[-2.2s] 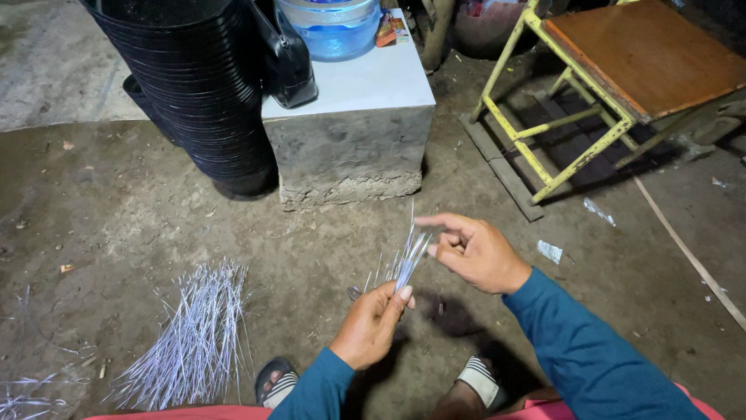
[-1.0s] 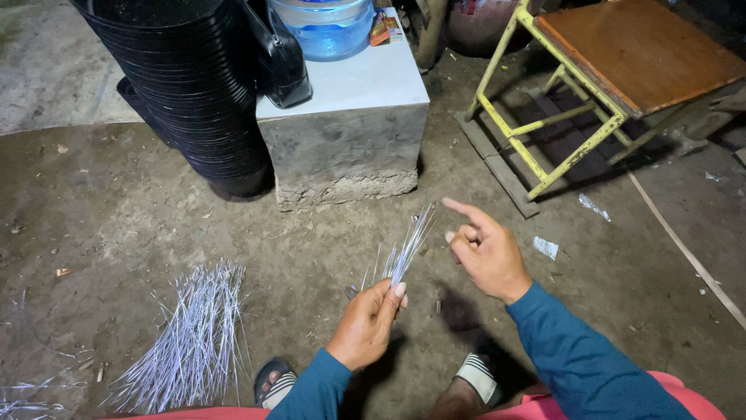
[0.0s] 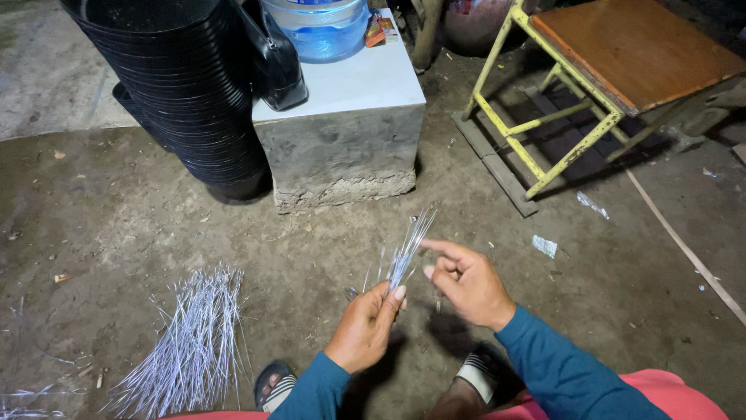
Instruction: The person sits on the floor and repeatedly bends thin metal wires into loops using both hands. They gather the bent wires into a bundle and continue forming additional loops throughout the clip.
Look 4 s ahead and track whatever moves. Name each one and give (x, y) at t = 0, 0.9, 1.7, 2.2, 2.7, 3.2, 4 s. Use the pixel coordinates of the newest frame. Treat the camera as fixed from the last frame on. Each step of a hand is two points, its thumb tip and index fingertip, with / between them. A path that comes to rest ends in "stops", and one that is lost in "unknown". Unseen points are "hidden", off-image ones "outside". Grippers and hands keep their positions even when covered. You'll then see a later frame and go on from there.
bundle of thin metal wires: (396, 274) (409, 283) (408, 277) (411, 282) (407, 280) (408, 281) (415, 284)
right hand: (430, 269)/(421, 244) (420, 270)/(419, 254) (433, 263)/(435, 247) (444, 247)/(445, 222) (435, 277)/(430, 248) (436, 271)/(432, 238) (438, 260)/(438, 245)

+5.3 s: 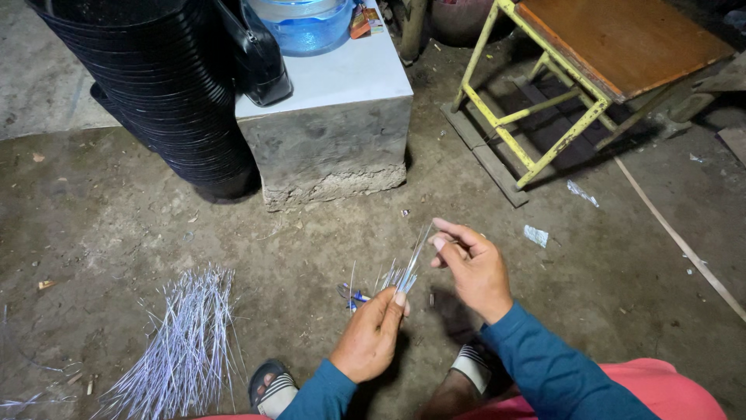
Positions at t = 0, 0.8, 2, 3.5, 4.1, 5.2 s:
bundle of thin metal wires: (404, 283) (405, 283) (399, 280) (406, 285) (415, 323) (388, 333)
left hand: (402, 298)/(402, 314) (401, 296)/(402, 310) (399, 295)/(406, 304) (406, 298)/(421, 306) (415, 330)/(429, 347) (383, 355)/(397, 366)
right hand: (440, 244)/(437, 224) (435, 253)/(426, 217) (418, 293)/(401, 249) (423, 306)/(408, 245) (424, 328)/(398, 314) (417, 403)/(390, 304)

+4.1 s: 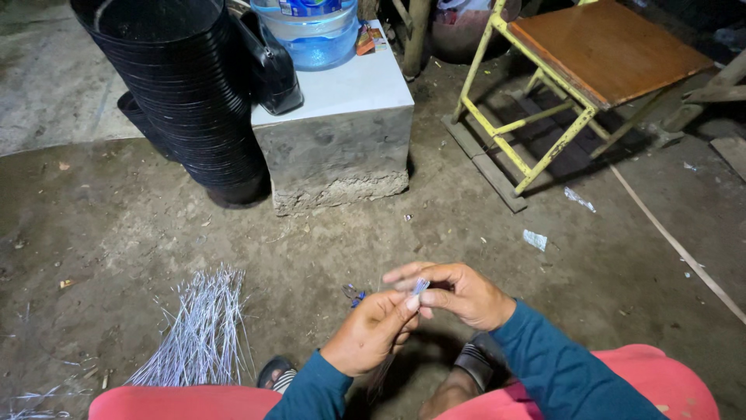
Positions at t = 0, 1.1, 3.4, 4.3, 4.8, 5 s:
bundle of thin metal wires: (414, 294) (389, 301) hidden (402, 245) (389, 205) (358, 212)
left hand: (414, 301)/(426, 317) (384, 319)/(397, 332) unknown
right hand: (421, 298)/(399, 286) (414, 353)/(391, 267) (431, 257)/(437, 251) (409, 208)/(405, 166) (407, 212)/(396, 172) (370, 256)/(356, 223)

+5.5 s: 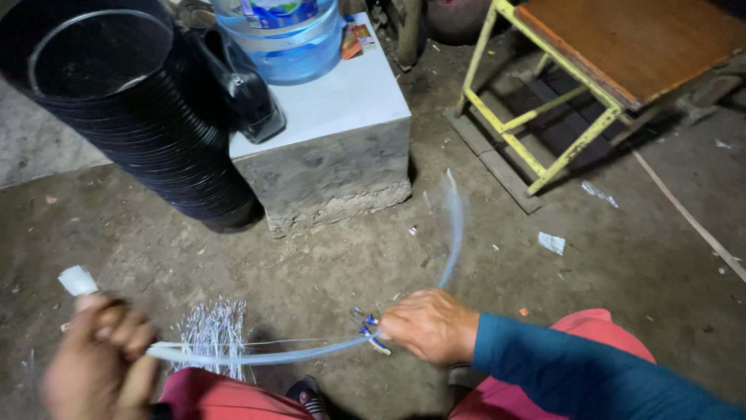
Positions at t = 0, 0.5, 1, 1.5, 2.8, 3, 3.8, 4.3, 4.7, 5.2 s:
bundle of thin metal wires: (291, 356) (262, 382) (350, 381) (356, 419) (287, 278) (293, 274) (314, 283) (329, 295) (331, 301) (331, 301)
blue and cream handled pliers: (368, 325) (368, 325) (368, 325) (368, 325) (368, 325) (367, 329) (320, 243) (346, 269) (352, 278) (350, 289)
left hand: (93, 302)/(101, 317) (69, 292)/(82, 300) (381, 302)/(393, 298) (419, 338)/(430, 349) (278, 281)/(295, 286) (287, 279)/(301, 284) (307, 283)/(316, 290) (321, 295)/(330, 304) (324, 301)/(332, 303) (320, 303)/(329, 302)
right hand: (395, 340)/(392, 333) (433, 346)/(434, 336) (397, 377)/(400, 361) (410, 415)/(409, 398) (381, 346)/(384, 328) (380, 347)/(382, 328) (357, 260)/(351, 247) (374, 287)/(367, 265) (370, 293)/(363, 272) (368, 299)/(366, 276)

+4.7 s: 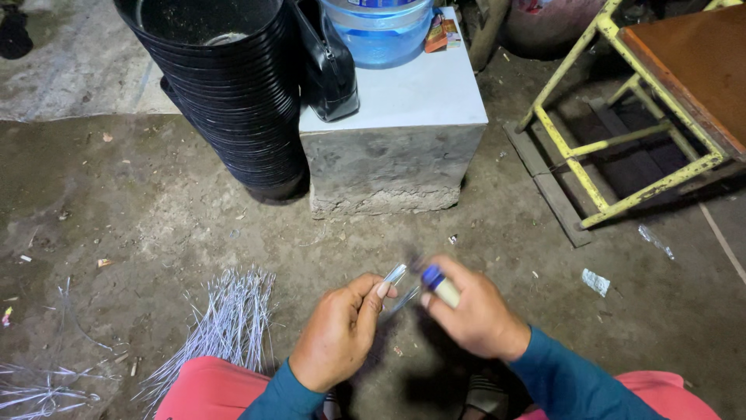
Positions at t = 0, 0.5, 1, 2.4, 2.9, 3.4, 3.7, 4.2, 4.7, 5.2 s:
bundle of thin metal wires: (389, 294) (392, 294) (389, 300) (354, 296) (365, 335) (376, 363) (386, 361) (400, 358) (427, 374) (426, 390)
blue and cream handled pliers: (430, 276) (424, 287) (425, 280) (434, 101) (440, 108) stops
left hand: (383, 292)/(389, 297) (382, 294)/(388, 295) (382, 290)/(386, 296) (342, 272)/(348, 285) (335, 275)/(348, 290) (266, 262)/(279, 269) (289, 255)/(302, 263) (254, 247)/(268, 253) (324, 255)/(337, 265) (367, 270)/(368, 275)
right hand: (427, 293)/(421, 270) (424, 299)/(424, 275) (420, 300)/(417, 275) (430, 116)/(451, 94) (422, 269)/(429, 272) (444, 265)/(436, 271) (456, 257)/(451, 272) (509, 250)/(502, 268) (494, 273)/(492, 294) (463, 286)/(464, 307)

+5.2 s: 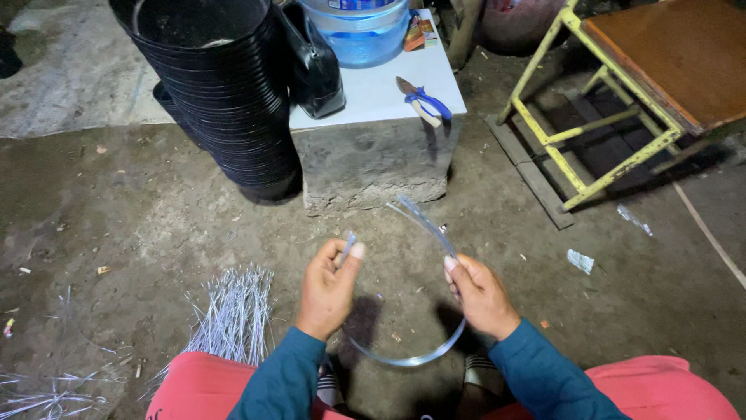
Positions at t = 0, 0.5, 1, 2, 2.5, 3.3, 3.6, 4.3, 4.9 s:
bundle of thin metal wires: (417, 360) (416, 372) (423, 374) (421, 349) (421, 355) (424, 358) (424, 355) (430, 354) (440, 309)
left hand: (357, 251)/(359, 257) (379, 260)/(380, 250) (353, 245)/(364, 253) (313, 232)/(321, 243) (308, 231)/(321, 236) (308, 232)/(320, 239) (313, 232)/(327, 240) (319, 233)/(329, 242) (300, 233)/(312, 240)
right hand: (448, 263)/(451, 284) (417, 291)/(428, 305) (421, 290)/(419, 300) (432, 294)/(420, 299) (428, 302)/(418, 305) (415, 297)/(406, 292) (414, 291)/(406, 273) (410, 304)/(400, 283) (396, 335)/(394, 329)

